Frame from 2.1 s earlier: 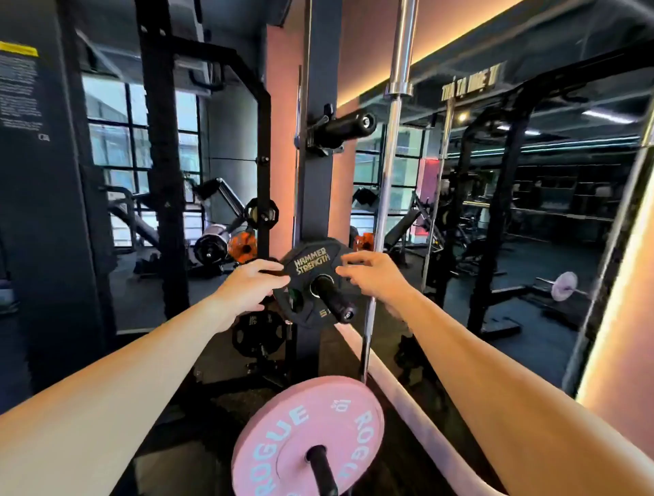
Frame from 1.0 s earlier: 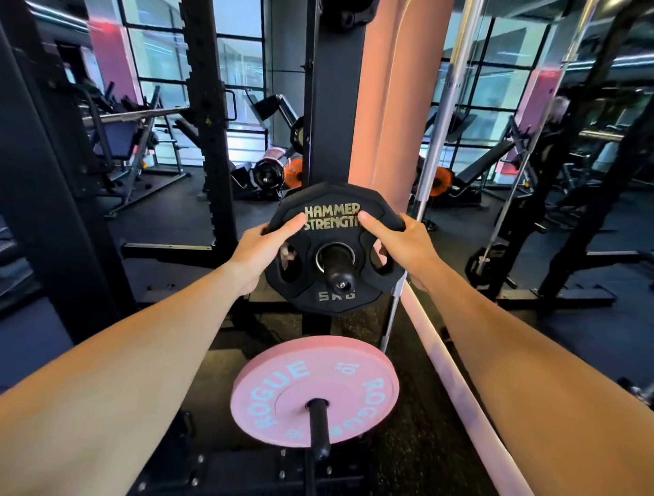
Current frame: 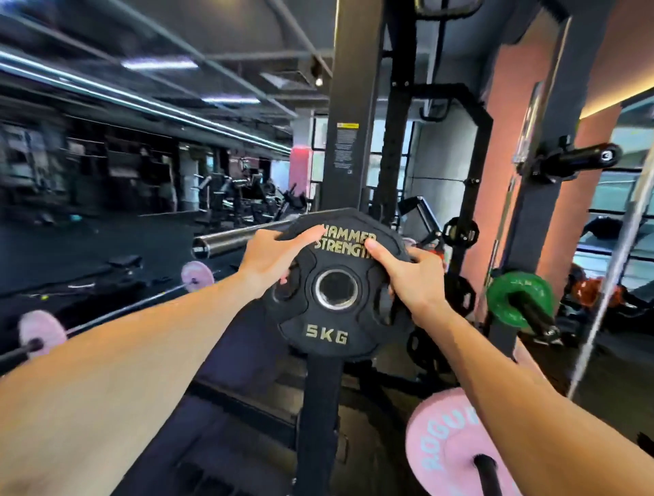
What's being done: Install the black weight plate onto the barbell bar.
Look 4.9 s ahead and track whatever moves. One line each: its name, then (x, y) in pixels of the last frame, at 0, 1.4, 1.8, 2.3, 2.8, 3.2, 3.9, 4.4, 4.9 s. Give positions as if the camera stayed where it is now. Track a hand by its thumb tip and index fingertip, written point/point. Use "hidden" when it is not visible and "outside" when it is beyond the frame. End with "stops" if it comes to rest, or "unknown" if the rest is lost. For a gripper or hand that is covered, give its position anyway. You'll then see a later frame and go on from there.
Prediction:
black 5 kg weight plate: (336, 285) (197, 247) (210, 247) (251, 236) (286, 228) (296, 225) stops
left hand: (318, 228)/(294, 256) (190, 203)/(171, 227) (196, 207)/(194, 228) (238, 205)/(232, 220) (276, 202)/(270, 215) (286, 201)/(280, 214) (271, 194)/(271, 198) (312, 224)/(313, 227) (457, 278)/(455, 278)
right hand: (364, 241)/(373, 264) (213, 216)/(224, 236) (212, 209)/(234, 227) (259, 210)/(276, 229) (295, 207)/(305, 219) (305, 205)/(317, 218) (314, 228)/(328, 217) (363, 262)/(371, 254) (534, 296)/(539, 289)

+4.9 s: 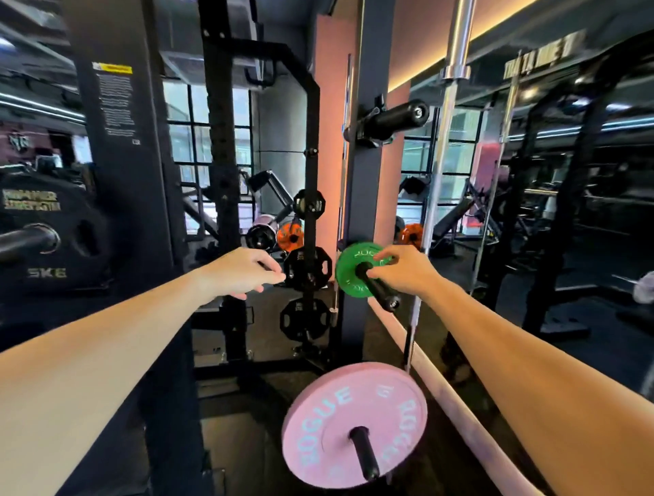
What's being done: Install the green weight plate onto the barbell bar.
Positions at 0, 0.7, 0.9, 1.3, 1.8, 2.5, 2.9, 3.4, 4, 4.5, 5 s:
green weight plate: (362, 270) (356, 270) (358, 272) (386, 311) (198, 319) outside outside outside outside outside (28, 233)
left hand: (284, 273)/(283, 273) (354, 271)/(338, 255) (349, 271)/(346, 263) (363, 295)/(362, 289) (128, 299)/(140, 286) outside outside outside outside outside outside
right hand: (367, 272)/(370, 262) (375, 263)/(375, 255) (378, 264)/(381, 255) (405, 290)/(407, 289) (224, 288)/(234, 287) outside outside outside outside outside/(16, 187) (30, 223)/(70, 183)

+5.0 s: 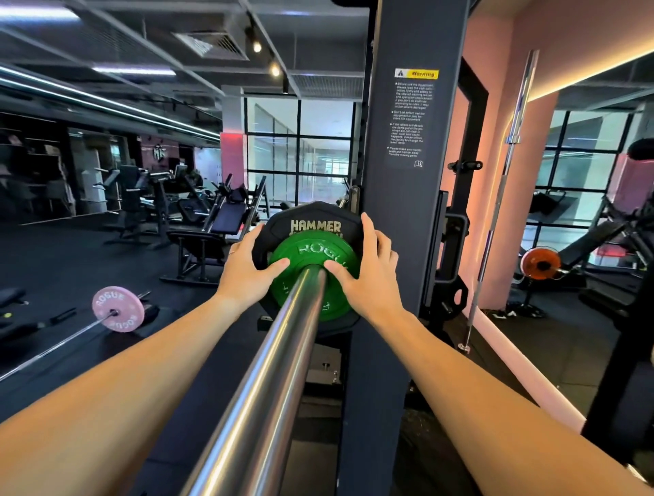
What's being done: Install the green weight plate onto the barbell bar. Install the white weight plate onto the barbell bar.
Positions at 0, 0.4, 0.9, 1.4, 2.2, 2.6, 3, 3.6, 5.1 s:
left hand: (286, 261)/(264, 227) (265, 245)/(265, 234) (406, 338)/(396, 317) outside outside outside outside outside outside
right hand: (327, 259)/(367, 215) (351, 271)/(356, 226) (489, 388)/(472, 312) outside outside outside outside outside outside

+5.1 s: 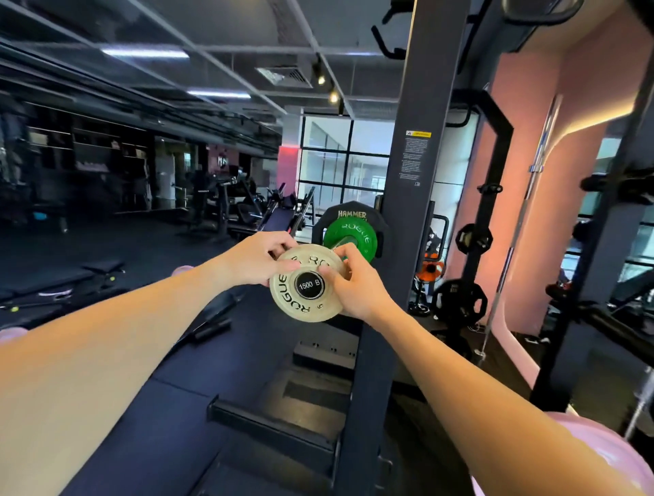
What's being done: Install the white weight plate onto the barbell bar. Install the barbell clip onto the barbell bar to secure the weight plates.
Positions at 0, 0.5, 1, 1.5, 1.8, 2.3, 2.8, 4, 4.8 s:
small white weight plate: (309, 283) (311, 278) (327, 261) (342, 247) (346, 243) (348, 239) stops
left hand: (296, 265)/(298, 259) (303, 263)/(313, 250) (317, 253)/(323, 238) (331, 243)/(334, 233) (338, 239)/(339, 224) (342, 237)/(329, 206) (342, 236)/(332, 204) (505, 230)/(505, 217) (636, 250)/(635, 222)
right hand: (321, 265)/(330, 265) (329, 269)/(329, 257) (340, 253)/(340, 241) (351, 241)/(350, 234) (355, 242)/(361, 231) (359, 243)/(386, 215) (360, 242)/(387, 216) (550, 253)/(578, 230) outside

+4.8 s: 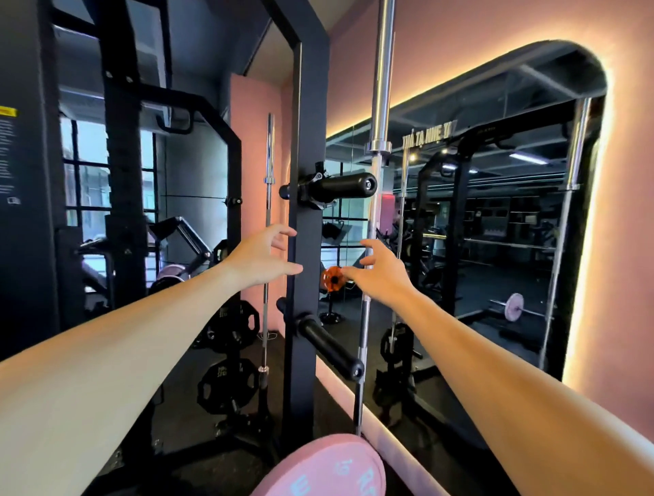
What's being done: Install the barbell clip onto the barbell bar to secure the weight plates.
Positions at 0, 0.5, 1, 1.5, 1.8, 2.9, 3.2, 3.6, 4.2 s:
black barbell clip: (315, 189) (315, 189) (323, 189) (378, 186) (359, 211) outside hidden hidden hidden
left hand: (302, 264)/(298, 232) (312, 220)/(305, 181) (327, 214)/(320, 181) (364, 192)/(364, 181) (338, 213)/(343, 205) outside unknown
right hand: (342, 263)/(360, 238) (324, 215)/(344, 193) (325, 207)/(338, 194) (371, 210)/(400, 181) (374, 216)/(386, 206) outside unknown

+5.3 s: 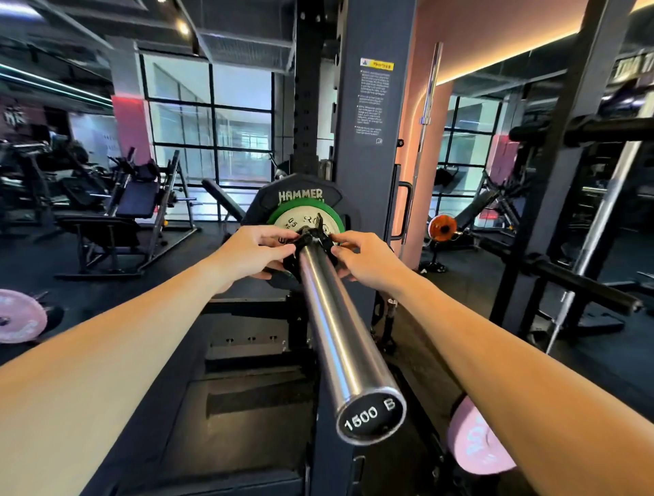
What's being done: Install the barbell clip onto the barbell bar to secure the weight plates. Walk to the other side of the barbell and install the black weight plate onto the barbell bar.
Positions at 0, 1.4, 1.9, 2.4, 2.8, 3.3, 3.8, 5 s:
left hand: (293, 247)/(302, 237) (294, 244)/(300, 229) (297, 240)/(302, 226) (296, 233)/(294, 221) (172, 216)/(172, 205) outside outside (14, 189)/(21, 186)
right hand: (333, 248)/(329, 236) (331, 229)/(326, 236) (335, 244)/(331, 236) (338, 230)/(331, 230) (261, 198)/(257, 196) outside/(3, 262) outside (46, 185)/(55, 184)

